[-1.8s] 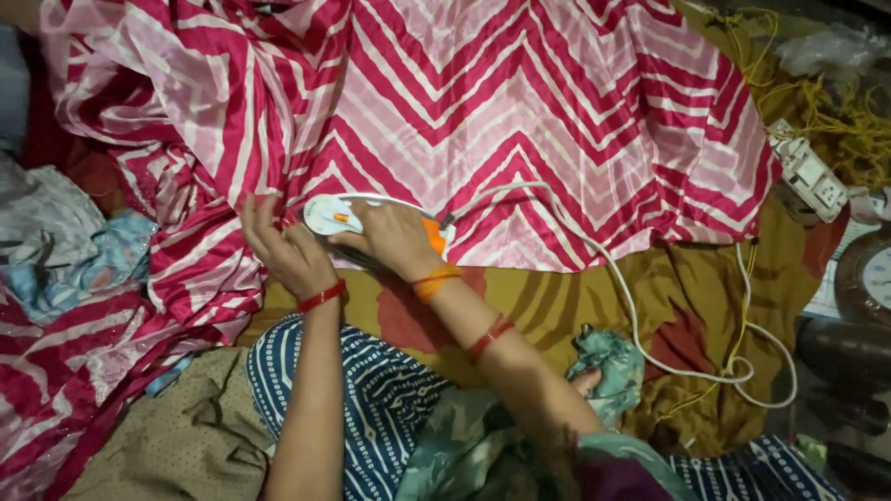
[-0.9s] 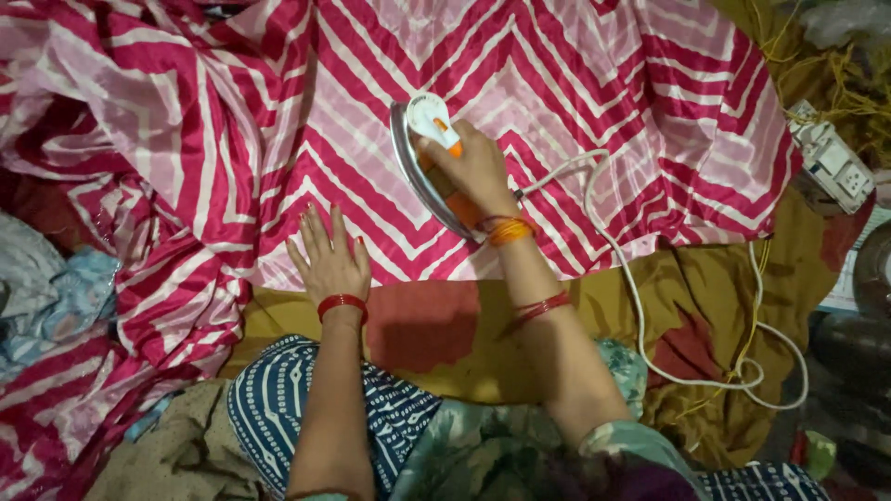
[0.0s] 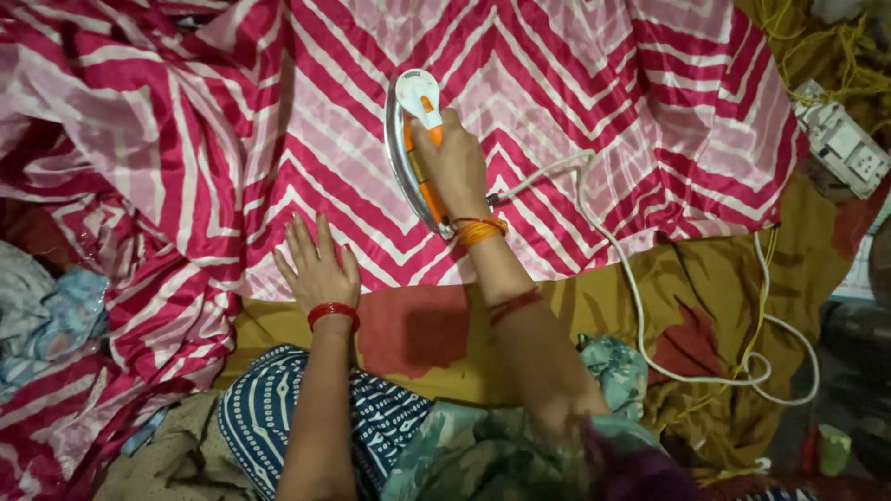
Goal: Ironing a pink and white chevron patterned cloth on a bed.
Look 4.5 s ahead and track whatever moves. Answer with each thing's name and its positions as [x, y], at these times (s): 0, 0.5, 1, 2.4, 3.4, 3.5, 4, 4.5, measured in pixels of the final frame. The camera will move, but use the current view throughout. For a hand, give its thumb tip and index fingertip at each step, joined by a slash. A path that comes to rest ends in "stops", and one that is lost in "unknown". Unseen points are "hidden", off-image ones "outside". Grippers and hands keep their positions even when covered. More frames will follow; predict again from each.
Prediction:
white and orange electric iron: [425, 150] [450, 240] [434, 157] [555, 208] [591, 188] [592, 181] [560, 234] [558, 192]
right hand: [414, 125]/[434, 123] [444, 225]/[464, 212] [425, 129]/[447, 130] [564, 189]/[581, 195] [603, 159]/[615, 171] [607, 148]/[619, 151] [566, 219]/[582, 222] [567, 171]/[578, 174]

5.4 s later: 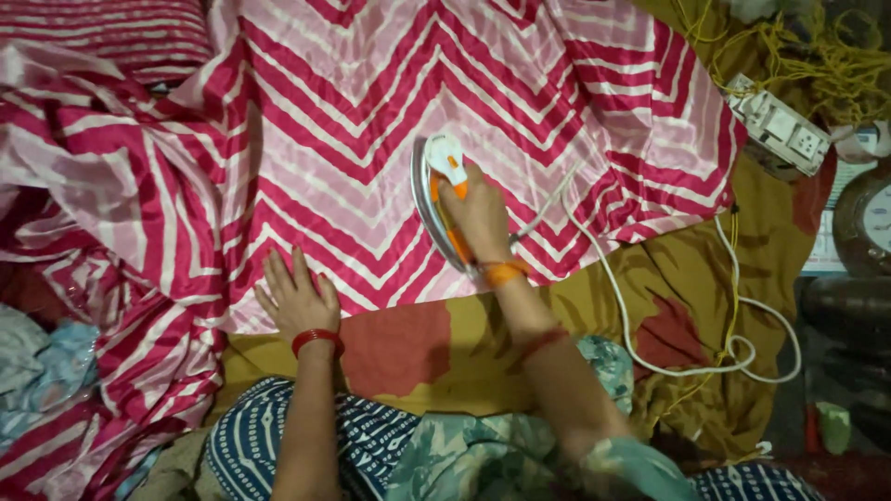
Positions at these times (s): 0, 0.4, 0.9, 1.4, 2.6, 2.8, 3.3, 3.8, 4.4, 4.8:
white and orange electric iron: [447, 199] [420, 227] [395, 208] [369, 218] [338, 224] [372, 264] [424, 239] [431, 240] [458, 272] [458, 275]
pink and white chevron cloth: [365, 174] [365, 174] [365, 174] [365, 174] [365, 174] [365, 174] [365, 174] [365, 174] [373, 195] [364, 199]
left hand: [322, 275]/[294, 246] [326, 274]/[296, 244] [329, 273]/[297, 246] [330, 275]/[299, 246] [330, 277]/[300, 251] [332, 275]/[301, 246] [339, 289]/[305, 252] [346, 325]/[328, 287] [402, 332]/[394, 301] [332, 328]/[310, 292]
right hand: [443, 180]/[461, 172] [415, 215]/[431, 198] [388, 195]/[409, 188] [357, 211]/[376, 196] [328, 219]/[345, 197] [366, 264]/[377, 237] [426, 227]/[447, 209] [425, 225]/[443, 201] [457, 265]/[466, 241] [451, 263]/[459, 238]

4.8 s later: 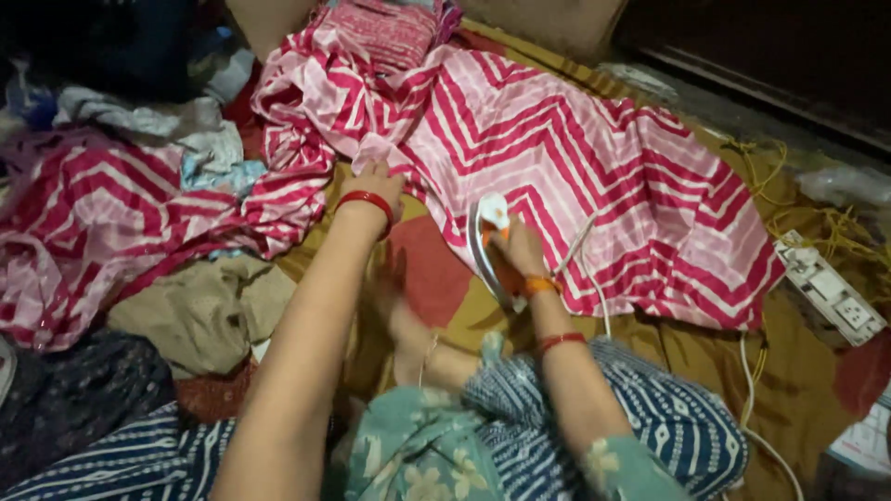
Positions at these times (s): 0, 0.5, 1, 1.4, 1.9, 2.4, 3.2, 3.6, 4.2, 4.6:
white and orange electric iron: [494, 248] [493, 219] [503, 154] [485, 205] [459, 238] [462, 244] [543, 274] [453, 237] [406, 214] [397, 226]
pink and white chevron cloth: [459, 160] [477, 162] [458, 174] [467, 171] [461, 164] [466, 171] [469, 187] [470, 180] [460, 177] [461, 174]
left hand: [399, 202]/[400, 176] [422, 174]/[408, 177] [395, 194]/[390, 200] [379, 209]/[374, 210] [420, 203]/[391, 199] [382, 223]/[379, 226] [379, 226]/[379, 228] [324, 216]/[326, 225] [317, 216]/[317, 216] [354, 222]/[349, 231]
right hand: [494, 233]/[508, 223] [493, 209]/[511, 208] [501, 138]/[518, 140] [480, 197]/[496, 189] [457, 237]/[460, 215] [462, 244]/[464, 226] [545, 280]/[549, 259] [448, 238]/[450, 217] [394, 213]/[407, 202] [381, 225]/[398, 213]

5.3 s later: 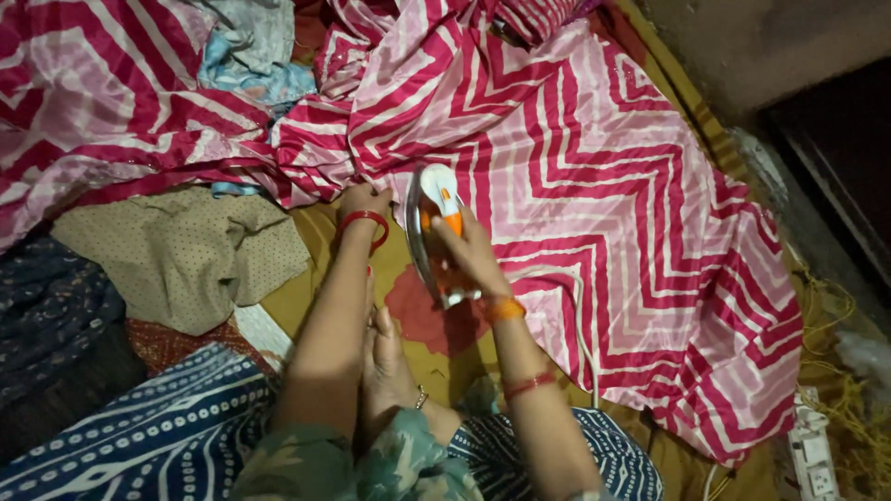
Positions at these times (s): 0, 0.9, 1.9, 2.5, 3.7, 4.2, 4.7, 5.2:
white and orange electric iron: [440, 230] [453, 234] [480, 269] [492, 288] [565, 209] [628, 190] [605, 226] [632, 202]
pink and white chevron cloth: [522, 174] [524, 181] [525, 175] [529, 183] [592, 160] [592, 160] [592, 160] [566, 151]
left hand: [392, 191]/[380, 196] [372, 188]/[370, 190] [398, 220]/[397, 203] [426, 217]/[411, 200] [579, 210]/[582, 173] [645, 190]/[642, 159] [619, 239]/[629, 207] [649, 207]/[661, 177]
right hand: [433, 221]/[440, 212] [451, 217]/[456, 218] [483, 245]/[484, 243] [496, 272]/[512, 260] [592, 255]/[589, 265] [641, 266]/[672, 251] [641, 266]/[663, 249] [555, 278]/[570, 267]

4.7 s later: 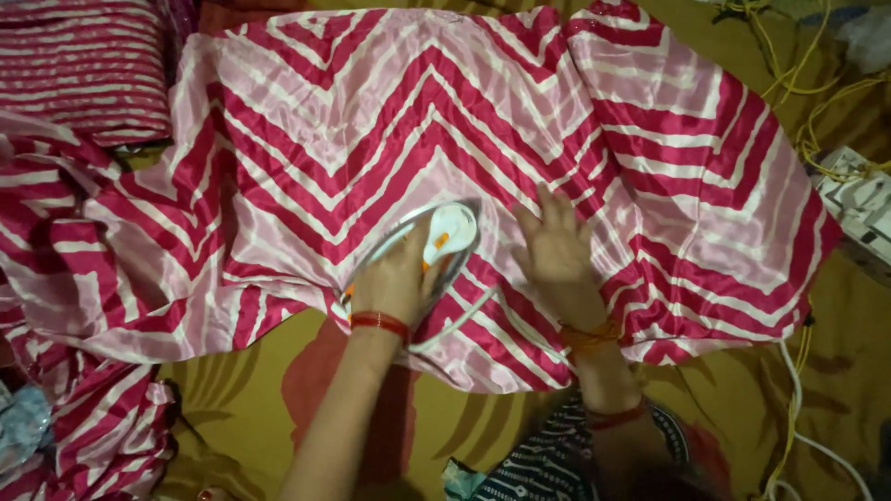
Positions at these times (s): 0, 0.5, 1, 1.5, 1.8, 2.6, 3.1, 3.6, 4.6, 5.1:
white and orange electric iron: [418, 260] [423, 205] [425, 225] [402, 287] [404, 293] [416, 259] [425, 253] [439, 205] [446, 200] [484, 262]
pink and white chevron cloth: [376, 188] [341, 184] [353, 207] [374, 197] stops
left hand: [446, 257]/[426, 213] [447, 191]/[426, 149] [454, 210]/[435, 174] [430, 284]/[411, 239] [423, 294]/[412, 248] [438, 256]/[426, 211] [440, 249]/[427, 204] [452, 209]/[435, 165] [455, 203]/[430, 163] [504, 261]/[466, 218]
right hand: [503, 248]/[512, 206] [431, 337]/[437, 314] [411, 393]/[415, 387] [491, 253]/[497, 232] [480, 284]/[479, 221] [496, 259]/[533, 191] [518, 266]/[530, 187] [526, 259]/[531, 187] [535, 247]/[529, 190] [562, 231]/[557, 198]

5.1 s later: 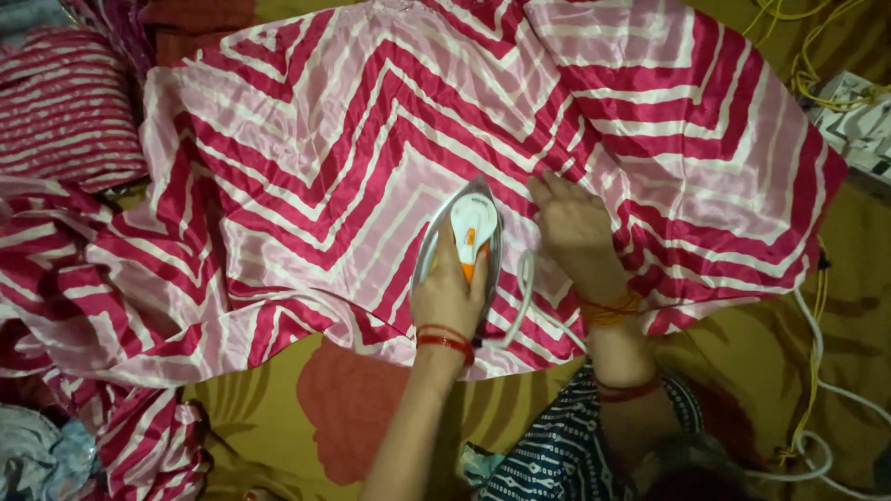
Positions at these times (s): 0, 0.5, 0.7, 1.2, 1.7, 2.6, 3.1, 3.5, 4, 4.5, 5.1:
white and orange electric iron: [462, 257] [474, 247] [482, 275] [495, 212] [489, 263] [485, 250] [483, 264] [477, 247] [462, 237] [427, 211] [438, 255]
pink and white chevron cloth: [355, 202] [355, 202] [355, 202] [355, 202] [355, 202] [355, 202] [355, 202] [355, 202] [360, 208] [372, 213] [360, 219]
left hand: [482, 253]/[439, 215] [490, 236]/[442, 203] [505, 277]/[453, 243] [518, 208]/[465, 170] [511, 263]/[457, 233] [510, 246]/[453, 210] [504, 257]/[446, 223] [500, 236]/[441, 208] [364, 320]/[368, 313] [389, 303]/[395, 316] [354, 328]/[349, 325]
right hand: [544, 211]/[534, 177] [578, 203]/[542, 180] [546, 200]/[534, 183] [545, 198]/[548, 174] [540, 208]/[542, 185] [530, 217]/[535, 185] [528, 214]/[532, 183] [515, 201]/[520, 184] [466, 238]/[477, 170] [417, 197]/[437, 160] [420, 238]/[448, 211]

